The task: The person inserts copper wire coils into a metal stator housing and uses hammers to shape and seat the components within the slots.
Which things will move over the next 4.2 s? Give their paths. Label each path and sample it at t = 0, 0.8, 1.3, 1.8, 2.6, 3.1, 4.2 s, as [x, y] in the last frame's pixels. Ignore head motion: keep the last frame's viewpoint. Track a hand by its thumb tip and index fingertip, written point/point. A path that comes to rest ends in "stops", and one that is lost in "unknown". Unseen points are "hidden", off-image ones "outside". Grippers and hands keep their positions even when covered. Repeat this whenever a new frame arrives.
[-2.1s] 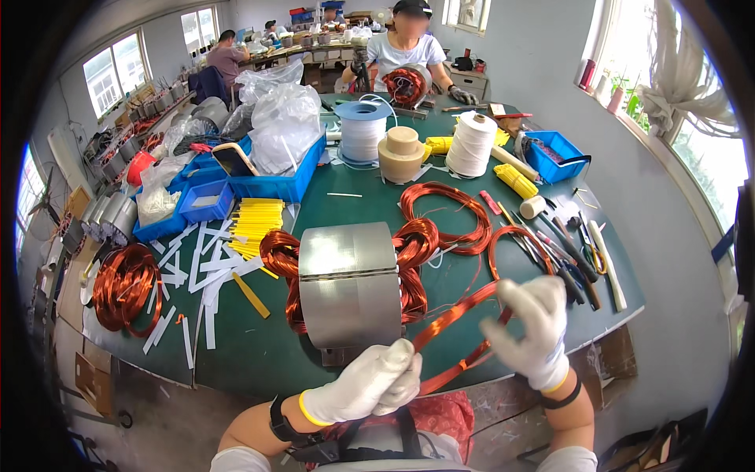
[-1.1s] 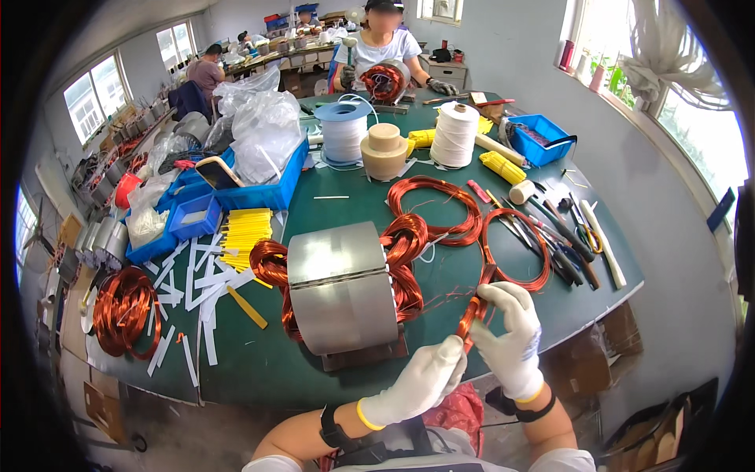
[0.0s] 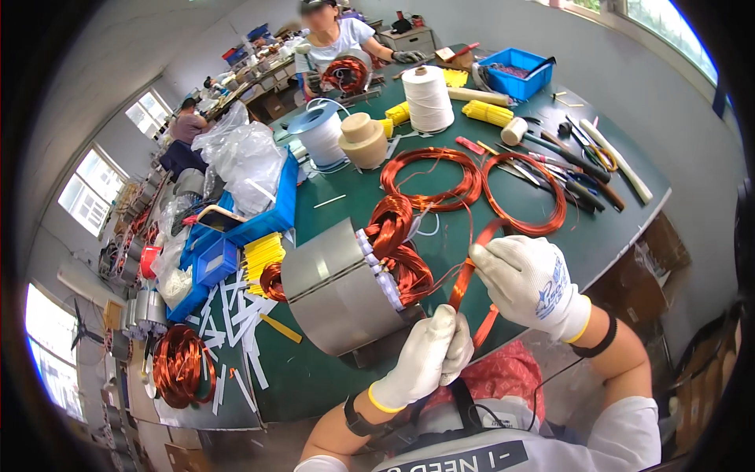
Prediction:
copper wire coil: [478, 286] [466, 281] [480, 272] [514, 291] [479, 300] [485, 300] [456, 306]
left hand: [439, 308]/[450, 354] [384, 298]/[404, 357] [426, 299]/[436, 355] [486, 324]/[471, 364] [450, 319]/[442, 360] [429, 293]/[425, 350] [444, 350]/[442, 349]
right hand: [487, 271]/[476, 255] [686, 178]/[686, 174] [500, 322]/[489, 294] [495, 328]/[488, 324] [543, 310]/[542, 307] [659, 204]/[654, 180] [436, 264]/[398, 257]

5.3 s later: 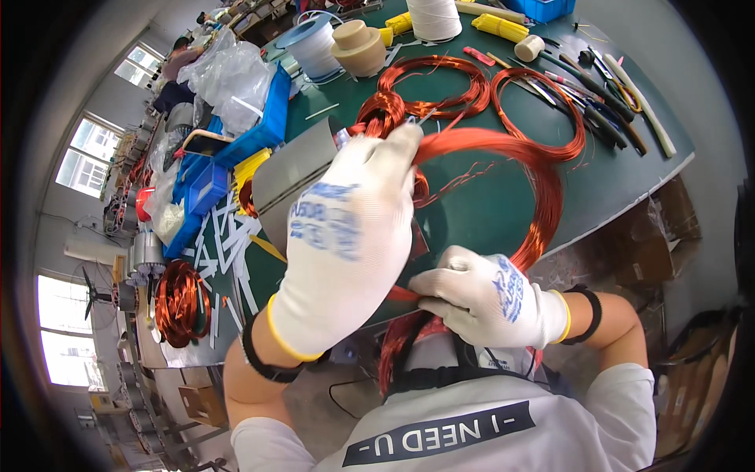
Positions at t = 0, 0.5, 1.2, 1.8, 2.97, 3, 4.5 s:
copper wire coil: [478, 212] [498, 212] [490, 200] [499, 142] [451, 164] [453, 163] [443, 184]
metal stator housing with copper windings: [309, 189] [309, 189] [309, 189] [309, 189] [315, 208] [316, 207] [300, 221]
left hand: [391, 175]/[411, 125] [418, 205]/[438, 164] [415, 140]/[410, 123] [423, 210]/[419, 194] [247, 204]/[263, 191] [246, 207]/[259, 192] [241, 318]/[277, 254]
right hand: [432, 312]/[413, 291] [445, 275]/[457, 149] [484, 263]/[440, 181] [516, 182]/[485, 114] [456, 195]/[445, 153] [458, 196]/[444, 148] [404, 213]/[408, 157]

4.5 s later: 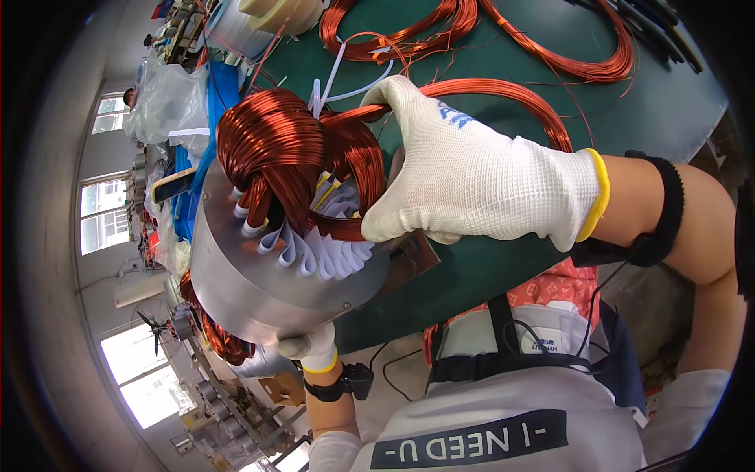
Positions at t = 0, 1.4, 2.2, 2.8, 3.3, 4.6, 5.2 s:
copper wire coil: [442, 159] [442, 165] [458, 191] [490, 216] [494, 245] [502, 235] [501, 238]
left hand: [259, 371]/[268, 297] [308, 329]/[269, 293] [371, 239]/[326, 207] [401, 269]/[325, 247] [414, 294]/[323, 263] [418, 294]/[326, 260] [410, 283]/[319, 265]
right hand: [390, 230]/[382, 126] [372, 237]/[404, 239] [387, 190]/[355, 183] [411, 188]/[390, 167] [389, 189]/[366, 174] [377, 170]/[360, 164] [393, 191]/[374, 188]

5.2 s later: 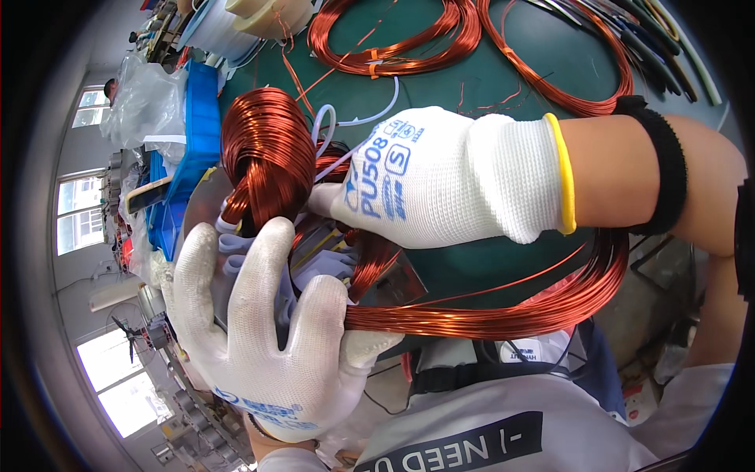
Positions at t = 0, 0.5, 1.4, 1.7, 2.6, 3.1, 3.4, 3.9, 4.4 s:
copper wire coil: [490, 269] [482, 253] [463, 230] [458, 231] [478, 245] [465, 239] [470, 201] [474, 201] [464, 222]
left hand: [404, 320]/[308, 298] [412, 332]/[316, 300] [226, 399]/[212, 363] [241, 313]/[260, 299] [256, 301]/[274, 286] [257, 307]/[273, 292] [254, 310]/[269, 295] [265, 307]/[278, 290] [264, 313]/[276, 296]
right hand: [379, 217]/[359, 212] [443, 185]/[376, 183] [393, 186]/[358, 185] [399, 185]/[357, 186] [392, 198]/[369, 190] [413, 171]/[353, 182] [397, 133]/[362, 143] [392, 117]/[376, 118] [399, 161]/[433, 140]

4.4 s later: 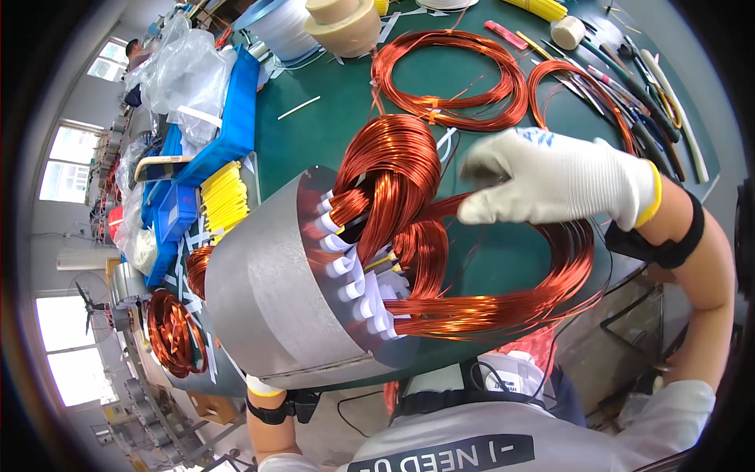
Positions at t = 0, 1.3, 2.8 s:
copper wire coil: [490, 265] [471, 268] hidden
left hand: [266, 318]/[279, 304] [252, 325]/[261, 309] [315, 288]/[322, 278]
right hand: [468, 207]/[487, 194] [403, 220]/[445, 229] [521, 203]/[504, 181]

